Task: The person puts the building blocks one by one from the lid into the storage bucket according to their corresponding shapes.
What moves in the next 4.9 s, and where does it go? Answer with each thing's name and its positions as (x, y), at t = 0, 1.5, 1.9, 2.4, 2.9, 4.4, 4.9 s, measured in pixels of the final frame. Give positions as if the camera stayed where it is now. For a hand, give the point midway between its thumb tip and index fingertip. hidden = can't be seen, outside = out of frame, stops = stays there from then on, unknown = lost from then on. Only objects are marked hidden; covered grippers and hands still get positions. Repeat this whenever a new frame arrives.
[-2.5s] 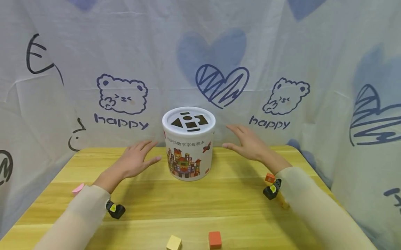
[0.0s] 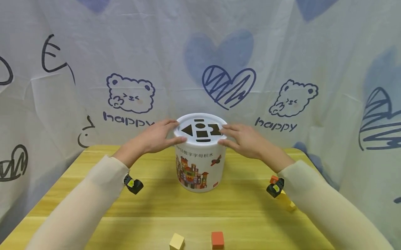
white shape-sorter bucket with lid: (200, 154) (206, 170) stops
left hand: (182, 130) (186, 142) stops
right hand: (217, 136) (230, 155) (232, 158) (239, 162) (242, 183) (212, 232) (214, 225)

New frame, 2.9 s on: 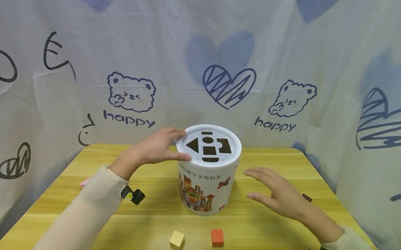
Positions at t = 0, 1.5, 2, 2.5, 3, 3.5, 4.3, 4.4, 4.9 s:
red-orange cube block: (217, 238) (217, 237) (219, 232) (221, 218) (227, 194) (226, 161) (215, 146) (214, 146) (210, 147)
right hand: (242, 181) (212, 229) (214, 223) (218, 210) (222, 187) (223, 156) (212, 142) (211, 143) (207, 143)

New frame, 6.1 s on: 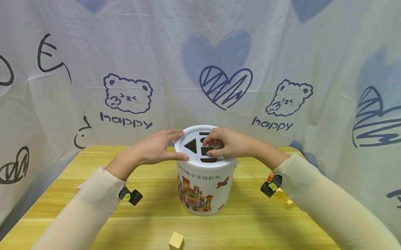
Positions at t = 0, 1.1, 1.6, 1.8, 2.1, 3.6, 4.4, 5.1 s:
yellow cube block: (176, 241) (176, 241) (176, 241) (176, 241) (176, 241) (177, 244) (182, 244) (191, 222)
right hand: (204, 150) (210, 167) (200, 199) (193, 214) (189, 221) (175, 238) (178, 240) (187, 217)

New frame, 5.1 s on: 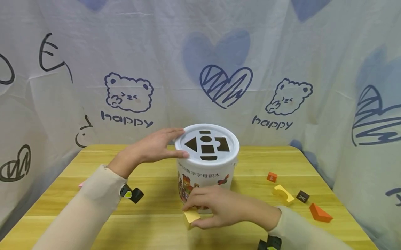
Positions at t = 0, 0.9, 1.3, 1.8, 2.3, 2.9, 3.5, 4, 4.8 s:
yellow cube block: (191, 219) (206, 172) (210, 149) (210, 143) (208, 145) (208, 146) hidden hidden hidden
right hand: (187, 214) (201, 167) (206, 146) (205, 139) (202, 144) (202, 147) (205, 145) (216, 143) (243, 145)

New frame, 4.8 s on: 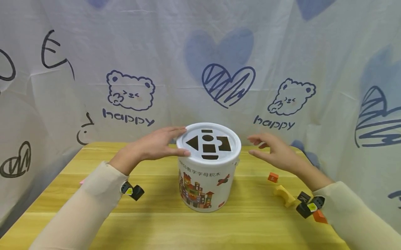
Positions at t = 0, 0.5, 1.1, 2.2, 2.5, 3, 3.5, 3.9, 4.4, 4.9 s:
small flat orange square block: (273, 177) (273, 177) (273, 177) (273, 177) (273, 178) (270, 167) (262, 149) (252, 136) (239, 126) (225, 122)
right hand: (245, 145) (255, 158) (264, 168) (265, 174) (264, 173) (263, 163) (255, 147) (246, 135) (233, 124) (221, 121)

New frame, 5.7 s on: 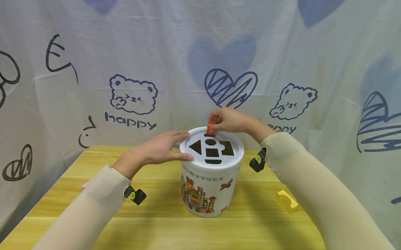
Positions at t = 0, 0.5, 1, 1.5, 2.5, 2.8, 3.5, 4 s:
right hand: (209, 128) (207, 135) (207, 133) (215, 130) (238, 131) (246, 138) (259, 161) (266, 180)

